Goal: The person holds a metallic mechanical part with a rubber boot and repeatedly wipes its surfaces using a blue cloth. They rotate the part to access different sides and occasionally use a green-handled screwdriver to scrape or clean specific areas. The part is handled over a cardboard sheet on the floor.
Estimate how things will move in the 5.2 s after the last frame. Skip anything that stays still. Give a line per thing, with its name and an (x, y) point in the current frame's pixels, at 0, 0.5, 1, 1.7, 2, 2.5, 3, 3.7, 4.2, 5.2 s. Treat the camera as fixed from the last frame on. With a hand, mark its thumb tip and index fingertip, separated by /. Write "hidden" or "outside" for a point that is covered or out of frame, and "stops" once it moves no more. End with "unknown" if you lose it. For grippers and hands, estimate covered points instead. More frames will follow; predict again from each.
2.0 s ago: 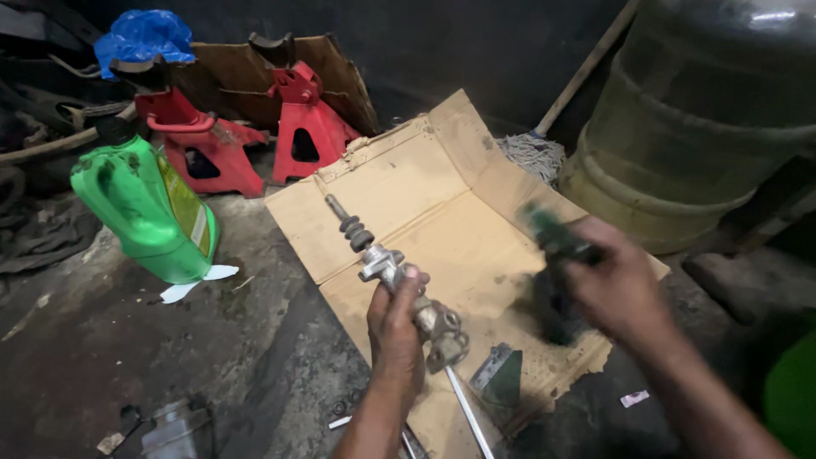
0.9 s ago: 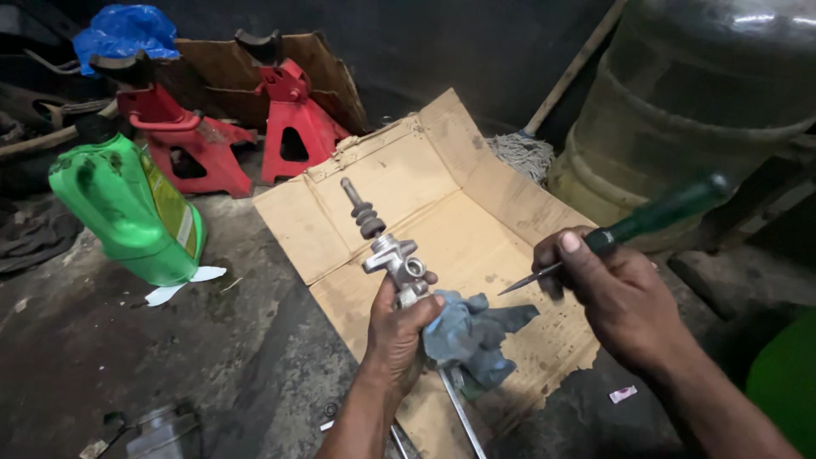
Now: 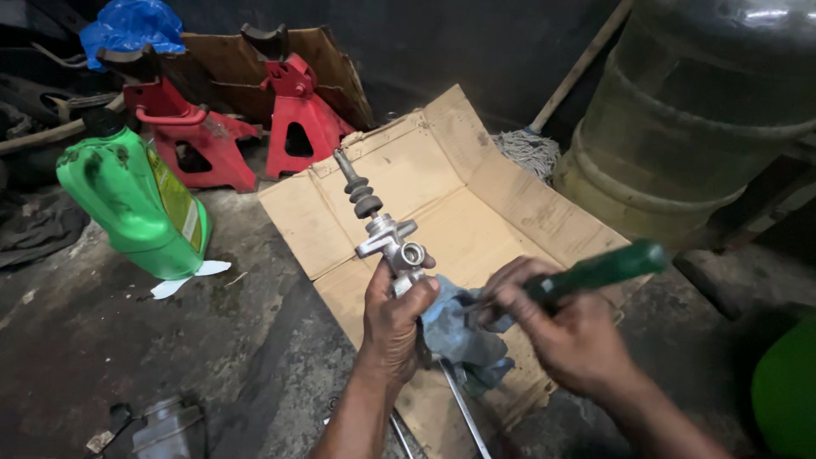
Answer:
metal master cylinder with rubber boot: (402, 259) (417, 275) (405, 284) (398, 299) (404, 280) (406, 300) (392, 288) (382, 285) (407, 274) (362, 274)
green-handled screwdriver: (567, 280) (543, 298) (537, 339) (542, 326) (530, 273) (550, 314) (509, 296) (591, 258) (558, 371) (545, 252)
blue cloth: (462, 331) (471, 358) (459, 355) (453, 342) (469, 357) (463, 352) (472, 344) (455, 384) stops
left hand: (432, 282)/(427, 263) (428, 264)/(435, 268) (400, 264)/(422, 270) (380, 279)/(403, 286) (410, 276)/(417, 271) (396, 280)/(418, 290) (365, 271)/(410, 277) (353, 266)/(389, 265) (410, 259)/(426, 273) (338, 252)/(373, 263)
right hand: (500, 295)/(498, 304) (474, 325)/(475, 324) (475, 337)/(471, 333) (456, 337)/(456, 327) (466, 315)/(469, 328) (462, 341)/(464, 335) (488, 305)/(484, 321) (513, 289)/(503, 304) (485, 368)/(475, 354) (512, 303)/(512, 303)

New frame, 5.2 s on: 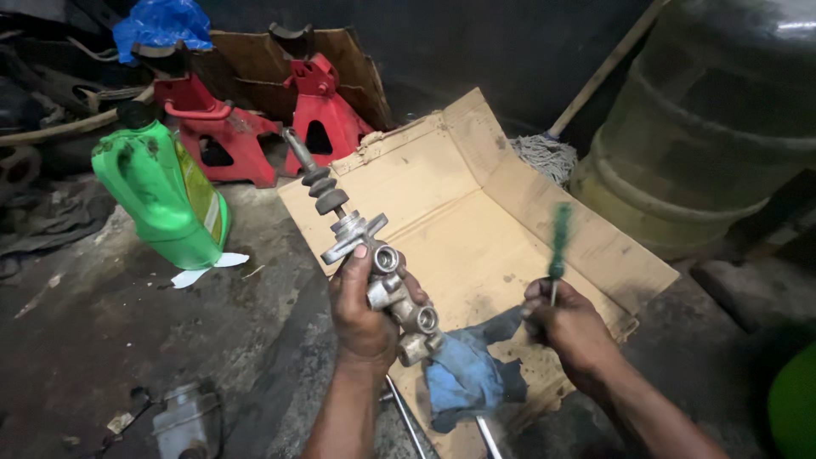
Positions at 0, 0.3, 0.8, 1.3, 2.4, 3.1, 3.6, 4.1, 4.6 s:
metal master cylinder with rubber boot: (380, 272) (383, 274) (405, 269) (438, 278) (433, 283) (378, 268) (426, 264) (355, 264) (382, 275)
green-handled screwdriver: (558, 258) (478, 332) (441, 347) (440, 421) (455, 401) (611, 241) (492, 318) (453, 366) (460, 368)
blue cloth: (469, 372) (465, 374) (471, 376) (493, 346) (517, 342) (587, 296) (562, 340) (482, 347) (476, 352)
left hand: (357, 249)/(391, 261) (361, 251)/(390, 264) (406, 256)/(418, 265) (452, 285)/(455, 282) (439, 257)/(446, 273) (341, 248)/(387, 257) (440, 266)/(445, 265) (329, 249)/(365, 260) (355, 252)/(395, 265)
right hand: (524, 306)/(524, 307) (481, 356)/(492, 369) (462, 374)/(447, 334) (473, 396)/(447, 366) (480, 371)/(455, 346) (531, 295)/(515, 289) (479, 329)/(482, 326) (484, 402)/(476, 382) (476, 409)/(472, 331)

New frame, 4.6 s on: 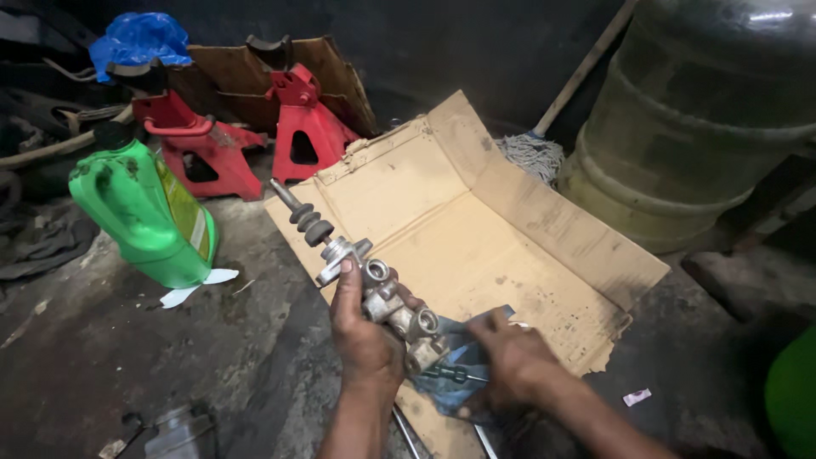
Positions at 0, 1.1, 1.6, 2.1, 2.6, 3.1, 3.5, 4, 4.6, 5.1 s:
metal master cylinder with rubber boot: (370, 283) (383, 281) (365, 282) (391, 268) (388, 263) (369, 267) (388, 269) (430, 271) (410, 274) (382, 263)
green-handled screwdriver: (453, 374) (559, 286) stops
blue cloth: (459, 363) (523, 313) stops
red-backed sandpaper piece: hidden hidden (484, 302) (443, 314) (424, 366) (418, 375) (415, 369) (429, 382) (442, 385) (517, 308)
left hand: (340, 262)/(382, 273) (345, 256)/(390, 269) (336, 258)/(369, 265) (389, 258)/(400, 256) (364, 247)/(397, 241) (335, 245)/(376, 230) (360, 253)/(394, 237) (434, 273)/(443, 254) (417, 278)/(423, 251) (389, 260)/(387, 233)
right hand: (473, 412)/(466, 333) (497, 336)/(512, 313) (503, 313)/(493, 307) (455, 364)/(453, 318) (411, 441)/(424, 312) (430, 433)/(414, 313) (440, 420)/(404, 300) (460, 450)/(415, 351) (466, 410)/(437, 384) (509, 334)/(514, 298)

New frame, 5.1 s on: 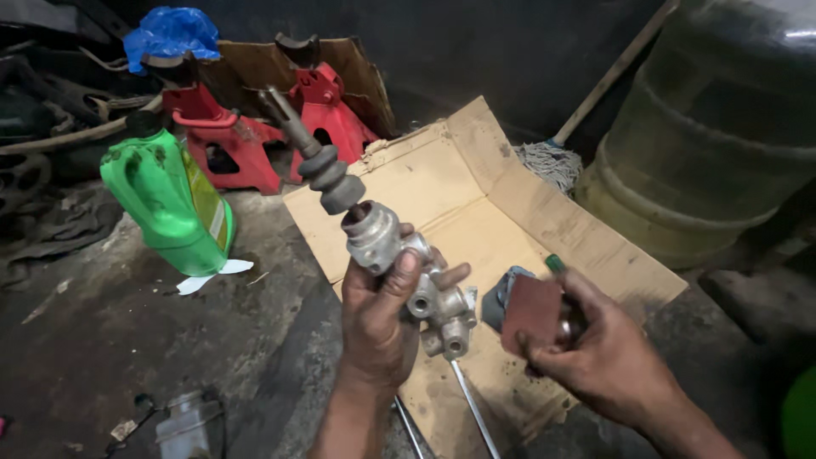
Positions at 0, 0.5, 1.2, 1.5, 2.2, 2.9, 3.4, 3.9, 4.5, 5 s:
metal master cylinder with rubber boot: (402, 261) (407, 269) (438, 254) (399, 251) (439, 252) (379, 245) (392, 251) (416, 257) (419, 268) (413, 265)
red-backed sandpaper piece: (532, 315) (488, 319) (504, 315) (530, 303) (528, 333) (488, 368) (462, 392) stops
small gray-white sandpaper strip: (471, 301) (471, 301) (471, 301) (471, 301) (471, 301) (471, 301) (477, 313) (484, 325) (485, 335) (474, 334)
left hand: (410, 258)/(408, 232) (427, 258)/(426, 236) (454, 270)/(448, 224) (402, 256)/(406, 233) (451, 276)/(439, 240) (388, 249)/(390, 236) (380, 258)/(398, 212) (438, 265)/(437, 247) (448, 278)/(440, 263) (440, 277)/(431, 249)
right hand: (522, 340)/(529, 305) (497, 343)/(478, 319) (507, 328)/(488, 307) (522, 306)/(507, 294) (517, 342)/(489, 317) (491, 422)/(461, 393) (486, 324)/(464, 303) (497, 339)/(492, 321) (478, 349)/(474, 322) (479, 348)/(471, 324)

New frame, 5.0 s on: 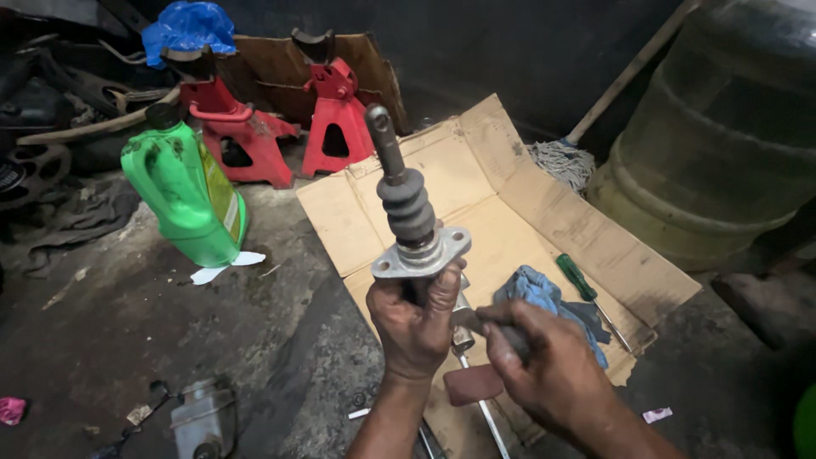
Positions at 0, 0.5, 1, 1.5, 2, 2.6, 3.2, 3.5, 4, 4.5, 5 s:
metal master cylinder with rubber boot: (426, 259) (422, 265) (417, 259) (416, 262) (437, 268) (434, 268) (438, 270) (443, 269) (435, 271) (426, 268) (406, 272)
small gray-white sandpaper strip: (487, 328) (486, 344) (482, 333) (496, 335) (496, 339) (524, 290) (476, 343) (474, 343) (471, 358) (478, 340) (475, 347)
left hand: (453, 271)/(444, 244) (448, 272)/(440, 243) (438, 266)/(429, 233) (429, 267)/(428, 232) (463, 282)/(456, 251) (411, 258)/(457, 237) (415, 261)/(460, 237) (424, 258)/(470, 235) (402, 263)/(459, 236) (385, 261)/(455, 230) (350, 254)/(435, 225)
right hand: (489, 343)/(481, 319) (481, 350)/(477, 328) (485, 337)/(479, 321) (484, 331)/(486, 310) (485, 324)/(488, 298) (531, 308)/(523, 295) (522, 334)/(487, 323) (517, 343)/(486, 332) (513, 350)/(486, 344) (508, 347)/(487, 333) (513, 328)/(496, 314)

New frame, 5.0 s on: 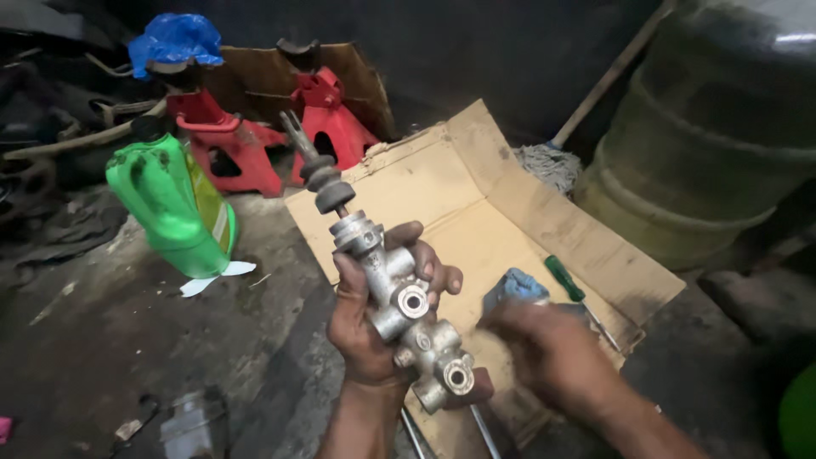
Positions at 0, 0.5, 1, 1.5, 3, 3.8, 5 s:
metal master cylinder with rubber boot: (389, 278) (412, 278) (425, 276) (410, 258) (417, 265) (395, 265) (428, 266)
small gray-white sandpaper strip: (459, 350) (455, 357) (505, 343) (486, 318) (476, 324) stops
left hand: (333, 261)/(416, 231) (366, 261)/(447, 237) (404, 266)/(453, 240) (425, 255)/(420, 226) (436, 261)/(428, 231) (384, 248)/(408, 262) (456, 280)/(438, 234)
right hand: (499, 330)/(482, 317) (483, 352)/(477, 343) (492, 359)/(479, 352) (508, 330)/(483, 299) (503, 344)/(480, 309) (494, 339)/(479, 319) (494, 346)/(484, 331)

